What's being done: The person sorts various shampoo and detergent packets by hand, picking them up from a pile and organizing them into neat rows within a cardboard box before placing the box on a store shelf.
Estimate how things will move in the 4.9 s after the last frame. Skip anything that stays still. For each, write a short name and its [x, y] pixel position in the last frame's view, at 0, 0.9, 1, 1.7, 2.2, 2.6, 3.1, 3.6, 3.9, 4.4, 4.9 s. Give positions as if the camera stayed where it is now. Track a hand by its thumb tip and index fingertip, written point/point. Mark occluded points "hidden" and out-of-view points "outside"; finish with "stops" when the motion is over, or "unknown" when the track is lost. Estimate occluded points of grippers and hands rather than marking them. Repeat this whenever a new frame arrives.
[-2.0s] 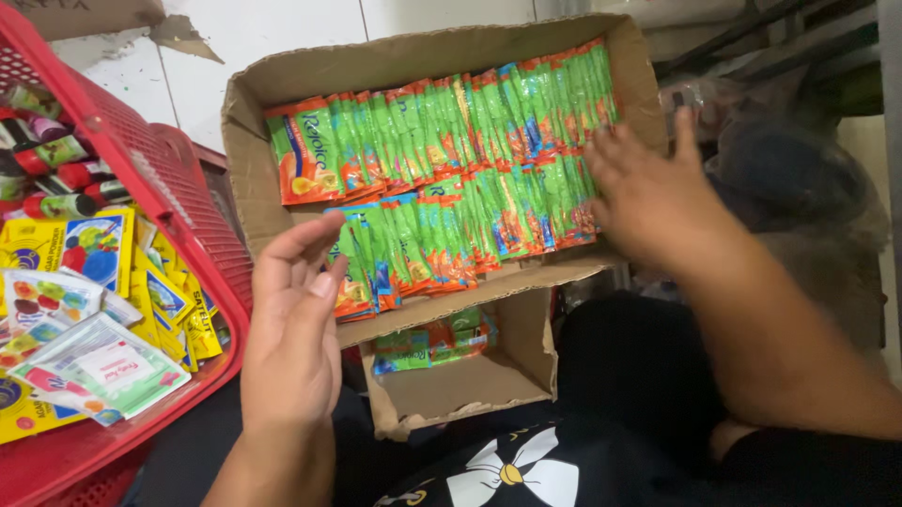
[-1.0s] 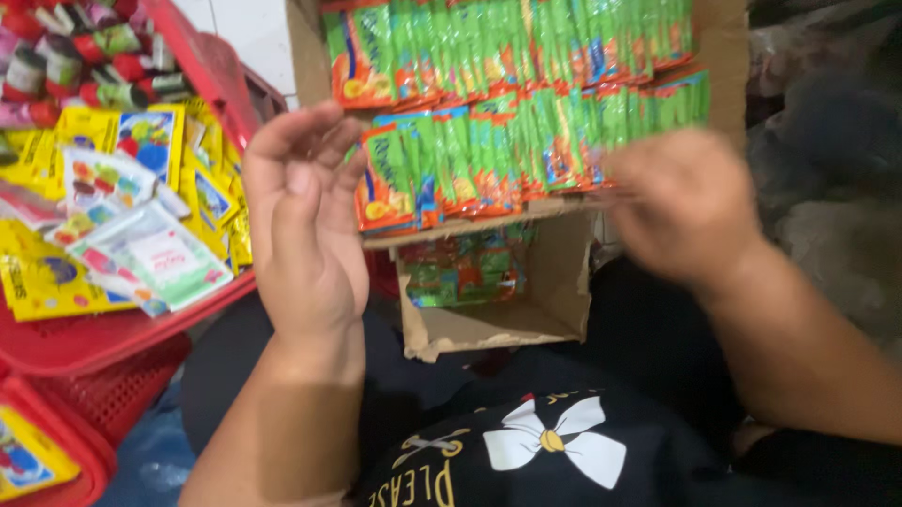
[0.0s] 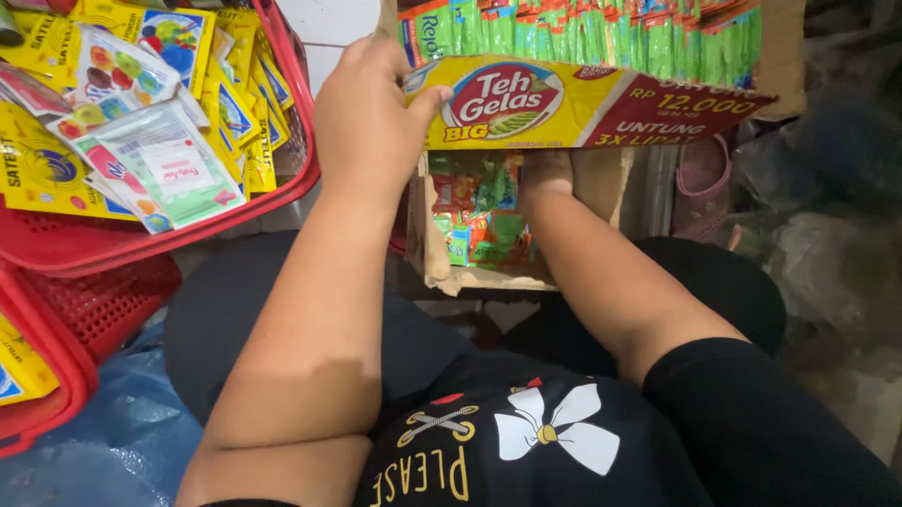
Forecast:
large Teh Gelas cardboard box with rows of sachets: [585, 25] [585, 41] [585, 41] [583, 44] [584, 40] [565, 27] outside outside outside [585, 8] outside
bunch of green, orange and blue Rejoice sachets: hidden hidden hidden hidden [501, 201] [515, 209] [602, 146] [538, 113] [499, 91] [426, 4] [540, 116]
left hand: [446, 90]/[400, 77] [441, 92]/[391, 72] [441, 93]/[390, 74] [439, 91]/[390, 73] [438, 89]/[388, 70] [431, 125]/[391, 107] [470, 130]/outside [532, 123]/[566, 131] [492, 91]/[533, 71] [414, 13]/outside [535, 150]/[556, 114]
right hand: [521, 173]/[524, 135] [488, 215]/[477, 194] [489, 211]/[484, 191] [496, 248]/[485, 201] [501, 244]/[480, 221] [524, 233]/[508, 213] [602, 173]/[582, 129] [540, 151]/[581, 31] [603, 107]/[618, 28] [563, 173]/[563, 159] [582, 127]/[611, 52]

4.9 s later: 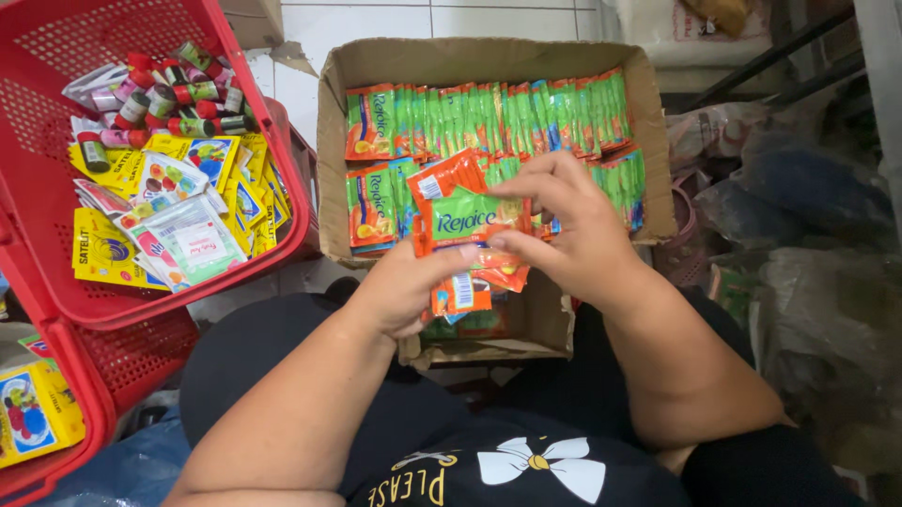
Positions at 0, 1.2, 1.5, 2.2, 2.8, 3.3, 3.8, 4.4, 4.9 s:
bunch of green, orange and blue Rejoice sachets: [469, 230] [479, 237] [445, 218] [423, 217] [440, 213] [454, 201] [438, 206] [443, 211] [448, 210]
left hand: [469, 254]/[487, 224] [481, 260]/[492, 230] [446, 234]/[452, 192] [405, 208]/[429, 185] [424, 222]/[437, 187] [449, 231]/[450, 206] [447, 232]/[447, 197] [450, 234]/[443, 192] [451, 235]/[452, 205]
right hand: [500, 236]/[508, 186] [519, 231]/[520, 205] [576, 177]/[581, 131] [508, 272]/[461, 259] [543, 243]/[519, 198] [526, 206]/[514, 182] [575, 171]/[563, 135] [514, 226]/[499, 195] [502, 235]/[497, 212]

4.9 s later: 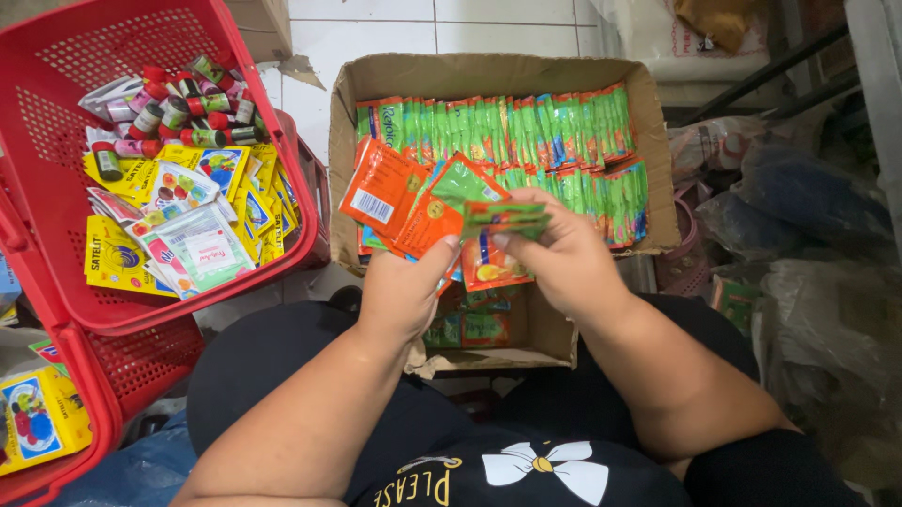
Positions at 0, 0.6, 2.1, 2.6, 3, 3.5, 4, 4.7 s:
bunch of green, orange and blue Rejoice sachets: [448, 217] [432, 219] [477, 252] [448, 231] [434, 214] [450, 228] [413, 207] [476, 220]
left hand: [451, 242]/[452, 212] [430, 223]/[426, 182] [462, 280]/[467, 234] [441, 238]/[446, 201] [422, 220]/[413, 176] [409, 204]/[426, 183] [387, 203]/[360, 164] [455, 241]/[446, 190]
right hand: [501, 240]/[497, 218] [506, 274]/[499, 259] [519, 273]/[491, 219] [518, 252]/[512, 208] [556, 211]/[545, 178] [525, 272]/[545, 255] [522, 234]/[505, 201] [558, 201]/[548, 162]

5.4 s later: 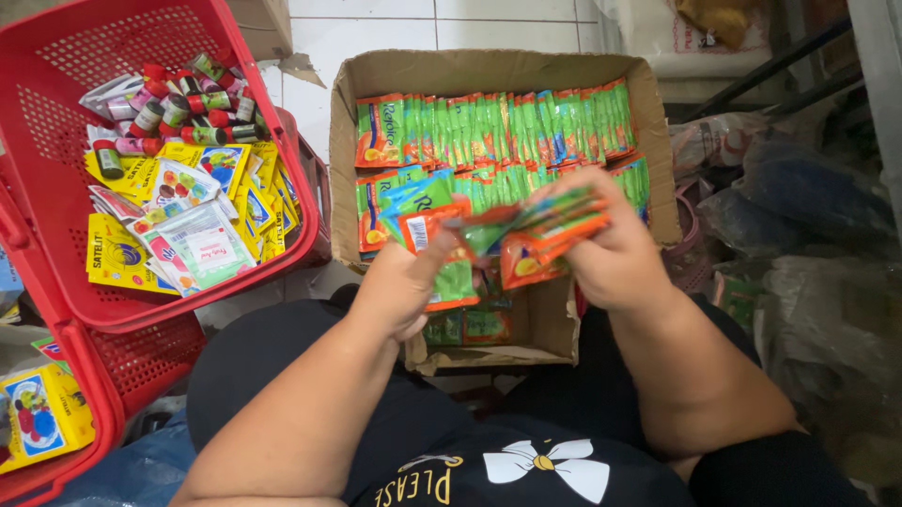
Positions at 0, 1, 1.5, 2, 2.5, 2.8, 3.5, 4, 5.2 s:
bunch of green, orange and blue Rejoice sachets: [486, 237] [474, 219] [464, 234] [490, 222] [477, 220] [479, 224] [501, 237] [515, 204] [490, 293]
left hand: [454, 235]/[480, 211] [461, 244]/[437, 185] [420, 213]/[419, 180] [413, 210]/[417, 190] [440, 230]/[432, 189] [452, 234]/[446, 206] [446, 228]/[452, 209] [404, 212]/[450, 191] [495, 275]/[527, 278]
right hand: [552, 234]/[558, 198] [533, 219]/[520, 196] [525, 247]/[507, 207] [558, 242]/[577, 204] [561, 222]/[569, 210] [539, 219]/[521, 188] [539, 260]/[520, 217] [564, 203]/[550, 174] [493, 381]/[476, 219]

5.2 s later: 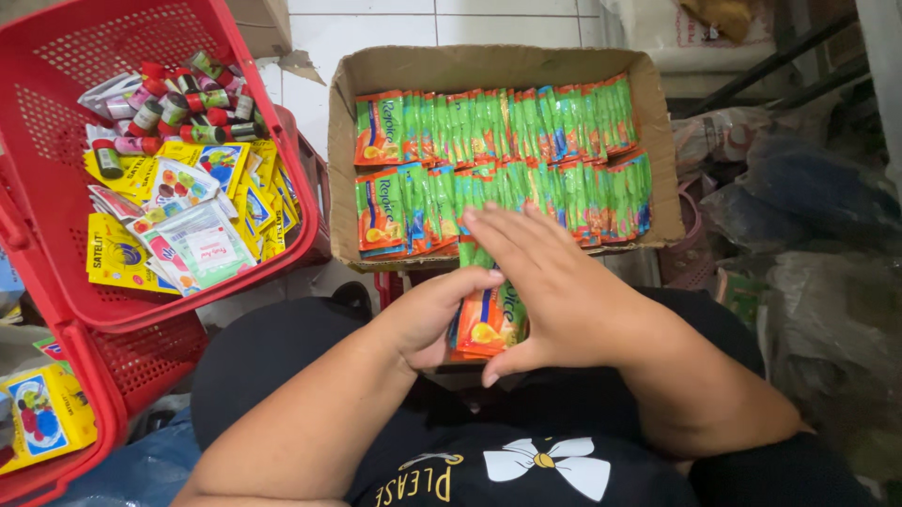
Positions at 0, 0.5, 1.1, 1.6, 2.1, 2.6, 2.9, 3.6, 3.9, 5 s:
bunch of green, orange and blue Rejoice sachets: [489, 293] [491, 301] [469, 243] [469, 146] [418, 151] [406, 152] [403, 163] [399, 160] stops
left hand: [494, 275]/[526, 277] [495, 279]/[537, 284] [472, 261]/[482, 211] [403, 215]/[337, 144] [372, 228]/[359, 166] [372, 223]/[356, 163] [375, 226]/[358, 163] [372, 224]/[357, 161] [374, 224]/[358, 162] [375, 202]/[358, 151]
right hand: [491, 382]/[476, 219] [493, 370]/[472, 216] [497, 219]/[471, 200] [466, 123]/[464, 133] [418, 150]/[441, 129] [408, 140]/[428, 100] [403, 178]/[386, 121] [398, 206]/[386, 146] [412, 200]/[391, 150] [411, 191]/[395, 111]

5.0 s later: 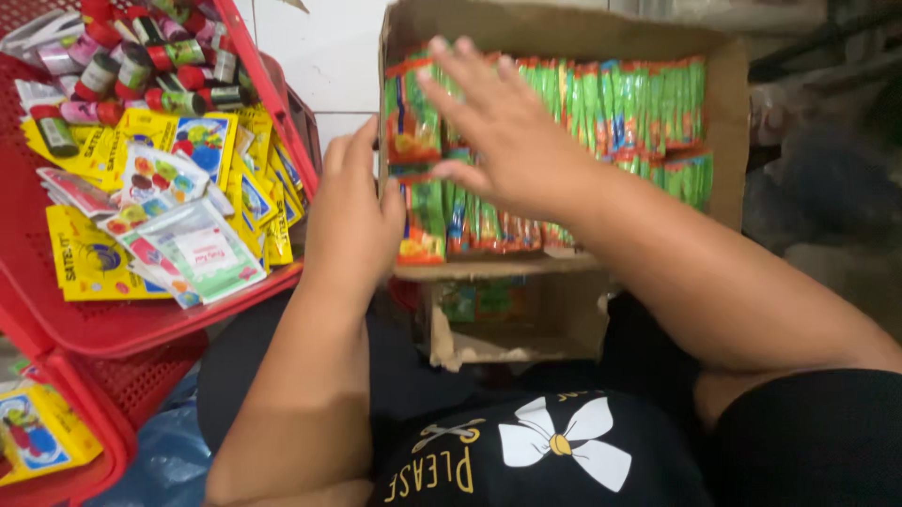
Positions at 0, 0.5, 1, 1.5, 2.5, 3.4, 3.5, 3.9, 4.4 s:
large Teh Gelas cardboard box with rows of sachets: [561, 152] [552, 158] [541, 171] [544, 152] [575, 161] [582, 158] [582, 158] stops
handful of orange and green Rejoice sachets: hidden [493, 278] [493, 278] [493, 261] [466, 263] [451, 256] stops
left hand: [388, 184]/[371, 120] [391, 161]/[371, 124] [351, 151]/[379, 128] [349, 149]/[377, 125] [372, 157]/[398, 134] [385, 170]/[397, 135] stops
right hand: [435, 176]/[423, 75] [512, 351]/[510, 333] [492, 362]/[485, 350] [480, 316]/[487, 302] [477, 291]/[488, 261] [449, 267]/[462, 246] [446, 271]/[461, 244] [446, 286]/[461, 240] [450, 274]/[453, 237]

